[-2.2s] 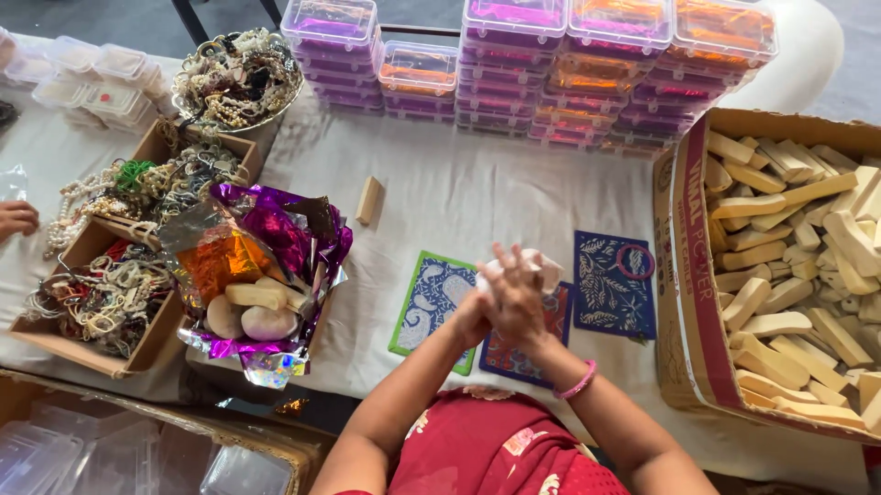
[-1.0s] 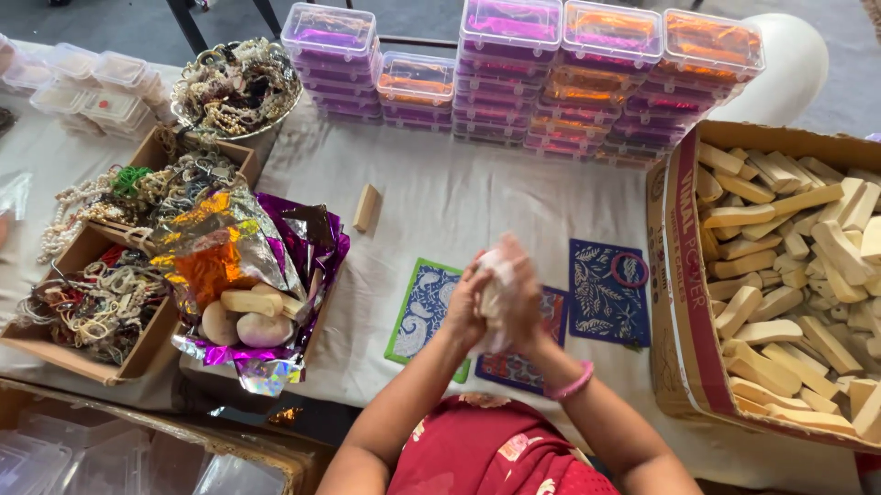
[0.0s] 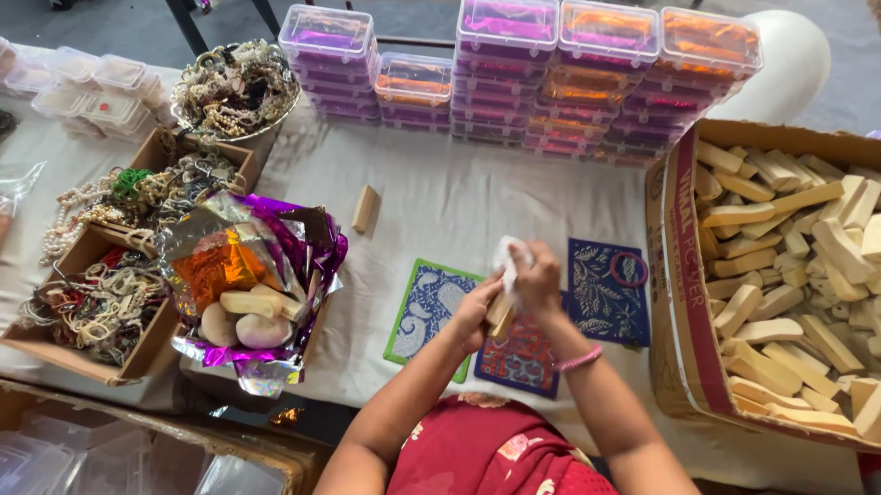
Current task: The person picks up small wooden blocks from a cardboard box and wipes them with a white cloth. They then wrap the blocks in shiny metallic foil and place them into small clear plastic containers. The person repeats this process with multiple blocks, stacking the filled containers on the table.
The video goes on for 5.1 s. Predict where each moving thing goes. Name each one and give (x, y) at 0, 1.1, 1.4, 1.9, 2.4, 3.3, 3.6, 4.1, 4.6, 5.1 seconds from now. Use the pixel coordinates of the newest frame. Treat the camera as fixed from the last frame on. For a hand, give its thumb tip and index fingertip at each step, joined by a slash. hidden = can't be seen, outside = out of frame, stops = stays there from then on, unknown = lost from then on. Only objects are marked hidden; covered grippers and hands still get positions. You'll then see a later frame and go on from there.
white cloth: (511, 267) (498, 291) (488, 281) (486, 285) (498, 273) (478, 281) (524, 258) (517, 273) (512, 274) (507, 265)
pale wooden block: (500, 312) (476, 273) (475, 267) (471, 257) hidden hidden (516, 297) hidden hidden hidden
left hand: (497, 281)/(510, 271) (468, 261)/(465, 247) (487, 271)/(508, 262) (474, 254)/(468, 233) (489, 264)/(505, 251) (474, 284)/(479, 280) (508, 287)/(510, 279) (505, 281)/(511, 266) (499, 273)/(509, 264) (485, 283)/(497, 268)
right hand: (511, 246)/(520, 246) (487, 301)/(495, 285) (487, 283)/(489, 257) (484, 282)/(481, 266) (501, 261)/(508, 232) (477, 300)/(481, 272) (538, 245)/(522, 251) (524, 271)/(531, 251) (505, 288)/(519, 260) (482, 295)/(486, 276)

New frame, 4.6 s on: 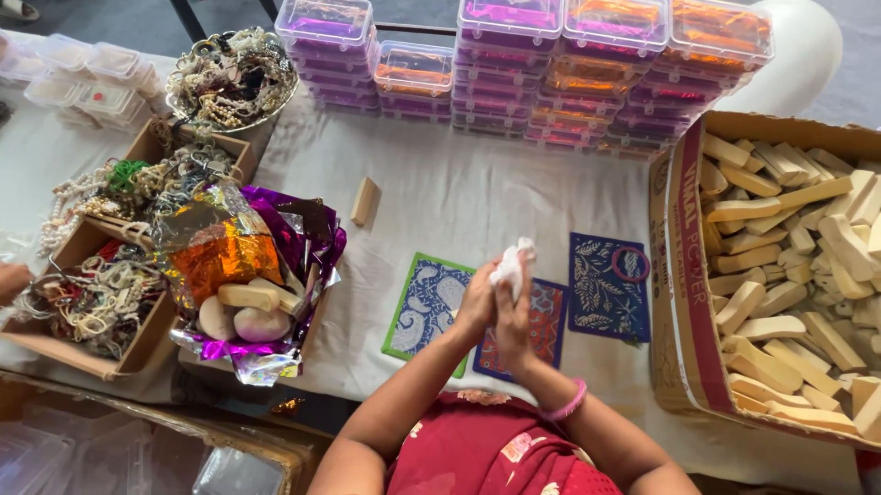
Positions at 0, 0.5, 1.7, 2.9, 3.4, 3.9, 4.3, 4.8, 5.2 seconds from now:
white cloth: (512, 268) (507, 258) (475, 310) (524, 276) (524, 290) (522, 293) (516, 282) (520, 278) (558, 297)
pale wooden block: hidden hidden hidden (508, 312) (479, 275) (501, 281) (496, 308) (486, 286) (495, 302)
pale wooden block: hidden hidden hidden (463, 303) (463, 303) (463, 303) (463, 303) (468, 291) (472, 283)
left hand: (499, 268)/(509, 258) (484, 277)/(496, 262) (480, 287)/(500, 284) (507, 285)/(516, 274) (486, 281)/(484, 269) (503, 290)/(501, 265) (501, 284)/(513, 293) (493, 291)/(494, 272) (471, 299)/(473, 273)
right hand: (504, 282)/(519, 255) (480, 288)/(485, 269) (472, 290)/(479, 269) (522, 264)/(523, 249) (525, 250)/(532, 239) (530, 268)/(536, 265) (526, 253)/(525, 244) (523, 259)/(527, 253) (479, 320)/(492, 295)

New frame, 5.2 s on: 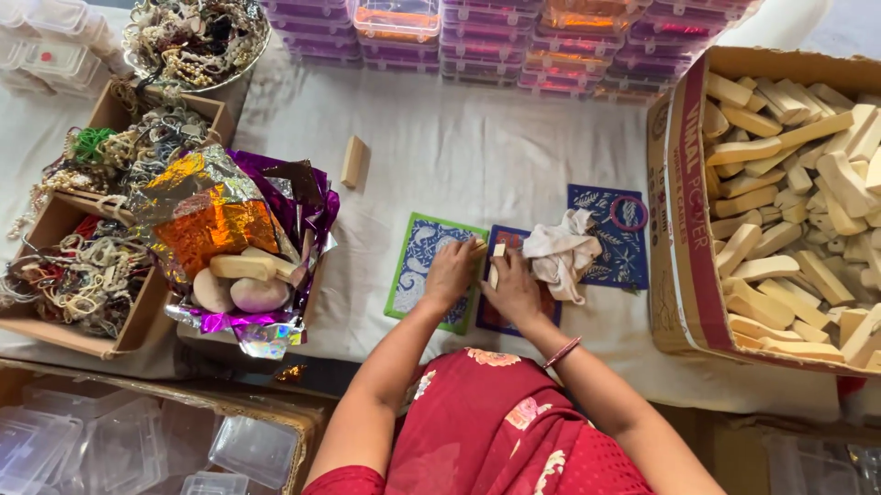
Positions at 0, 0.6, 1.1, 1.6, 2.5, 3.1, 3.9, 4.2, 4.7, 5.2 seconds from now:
white cloth: (563, 253) (563, 253) (563, 253) (555, 239) (497, 256) (471, 243) (549, 235) stops
pale wooden block: (497, 264) (487, 249) (484, 254) (491, 258) (482, 278) (476, 274) (468, 269) (532, 239) (538, 244) (544, 250)
pale wooden block: (476, 247) (474, 256) (473, 253) (477, 256) (474, 286) hidden hidden (525, 245) (528, 252) (530, 260)
orange and silver foil sheet: (207, 213) (207, 213) (207, 213) (207, 213) (207, 213) (207, 213) (207, 213) (207, 213) (275, 163) (450, 233)
left hand: (472, 263)/(473, 236) (480, 252)/(469, 231) (469, 244)/(472, 225) (463, 241)/(475, 223) (490, 254)/(491, 235) (460, 227)/(476, 216) (463, 235)/(439, 210) (299, 176)/(234, 160) (374, 174)/(346, 136) (468, 279)/(467, 271)
right hand: (482, 284)/(494, 257) (480, 259)/(489, 237) (483, 250)/(491, 237) (538, 267)/(537, 243) (506, 223)/(498, 222) (474, 254)/(467, 231) (465, 285)/(462, 260) (518, 261)/(535, 230) (490, 272)/(500, 240) (479, 280)/(465, 259)

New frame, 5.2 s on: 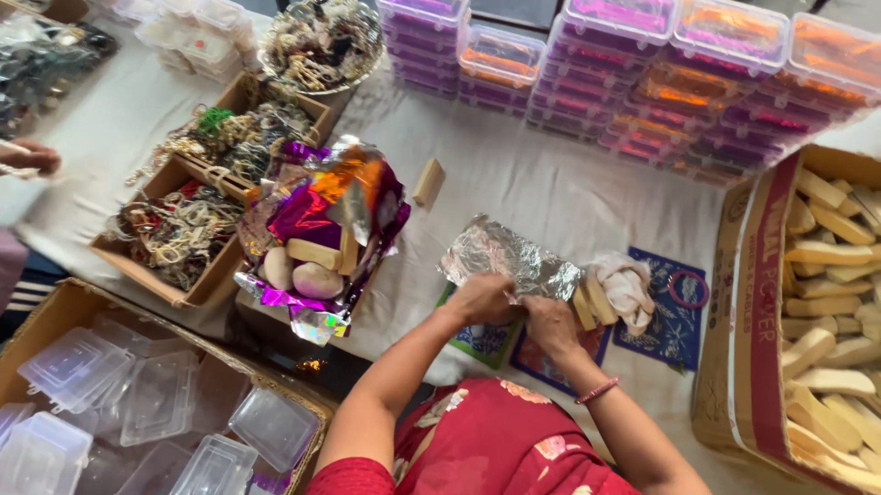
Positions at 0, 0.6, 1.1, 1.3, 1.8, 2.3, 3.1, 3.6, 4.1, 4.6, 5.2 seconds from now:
pale wooden block: (600, 300) (593, 296) (515, 301) (519, 307) (522, 306) (520, 308) (525, 308) (533, 295) hidden hidden hidden
pale wooden block: (584, 307) (585, 297) (511, 311) (513, 316) (517, 316) (515, 317) (524, 309) (530, 304) hidden hidden hidden
pale wooden block: (428, 183) (428, 183) (428, 183) (428, 183) (451, 185) (318, 218) stops
orange and silver foil sheet: (509, 263) (513, 279) (512, 270) (514, 270) (514, 270) (514, 270) (514, 270) (530, 260) stops
left hand: (517, 311)/(517, 303) (496, 318)/(514, 273) (496, 302)/(512, 263) (470, 221)/(457, 189) (445, 210)/(449, 205) (372, 225)/(359, 212) (506, 317)/(522, 285) (517, 307)/(519, 287) (518, 286)/(515, 283) (518, 283)/(514, 279) (523, 298)/(522, 270)
right hand: (528, 314)/(518, 291) (583, 309)/(606, 286) (525, 321)/(526, 297) (521, 327)/(519, 303) (521, 327)/(523, 301) (521, 326)/(522, 301) (519, 324)/(523, 296) (541, 315)/(543, 299) (542, 295)/(543, 292) (534, 303)/(528, 284) (533, 283)/(523, 268)

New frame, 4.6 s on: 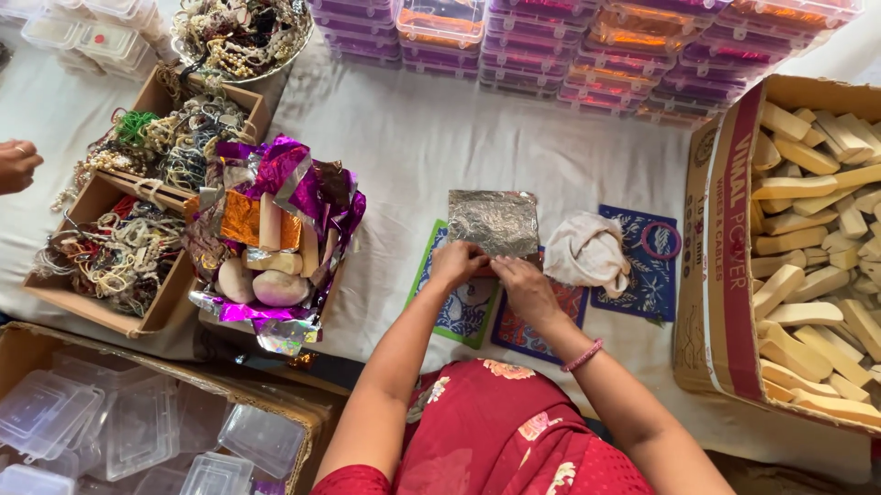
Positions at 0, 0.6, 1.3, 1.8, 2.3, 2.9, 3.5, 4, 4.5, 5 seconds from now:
left hand: (487, 257)/(483, 254) (494, 273)/(489, 244) (487, 278)/(488, 254) (486, 283)/(489, 253) (494, 269)/(487, 219) (491, 250)/(479, 236) (488, 233)/(484, 223) (489, 238)/(478, 187) (483, 232)/(482, 222) (480, 238)/(485, 236)
right hand: (505, 276)/(496, 258) (503, 255)/(491, 241) (509, 257)/(511, 252) (498, 264)/(502, 244) (505, 266)/(492, 247) (498, 250)/(492, 235) (504, 238)/(494, 220) (502, 239)/(508, 223) (502, 231)/(505, 220) (506, 247)/(508, 236)

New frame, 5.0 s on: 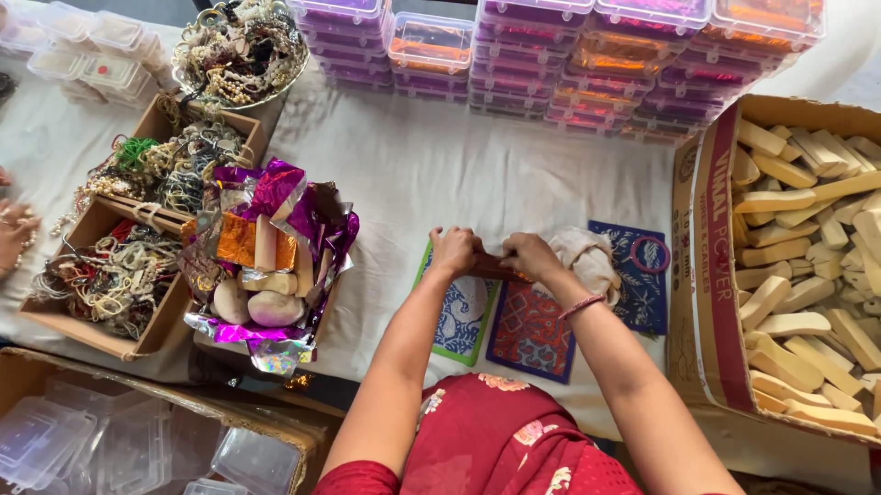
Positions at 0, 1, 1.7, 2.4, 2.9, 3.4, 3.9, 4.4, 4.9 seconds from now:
orange and silver foil sheet: (491, 265) (488, 263) (488, 254) (490, 264) (486, 273) (533, 252) (564, 242) (513, 270) (493, 281)
clear plastic container: (253, 463) (253, 463) (253, 463) (248, 436) (193, 357) (484, 252) (499, 258) (502, 271) (487, 298)
left hand: (476, 256)/(481, 254) (475, 264)/(483, 249) (267, 342)/(235, 338) (266, 410)/(203, 456) (250, 371)/(146, 367) (521, 277)/(457, 230) (513, 273)/(442, 241) (484, 296)/(435, 264) (501, 326)/(453, 279)
right hand: (501, 265)/(503, 254) (503, 272)/(494, 255) (498, 259)/(491, 249) (503, 269)/(495, 265) (498, 276)/(497, 264) (531, 268)/(542, 270) (558, 254)/(569, 265) (516, 277)/(531, 269) (505, 298)/(504, 282)

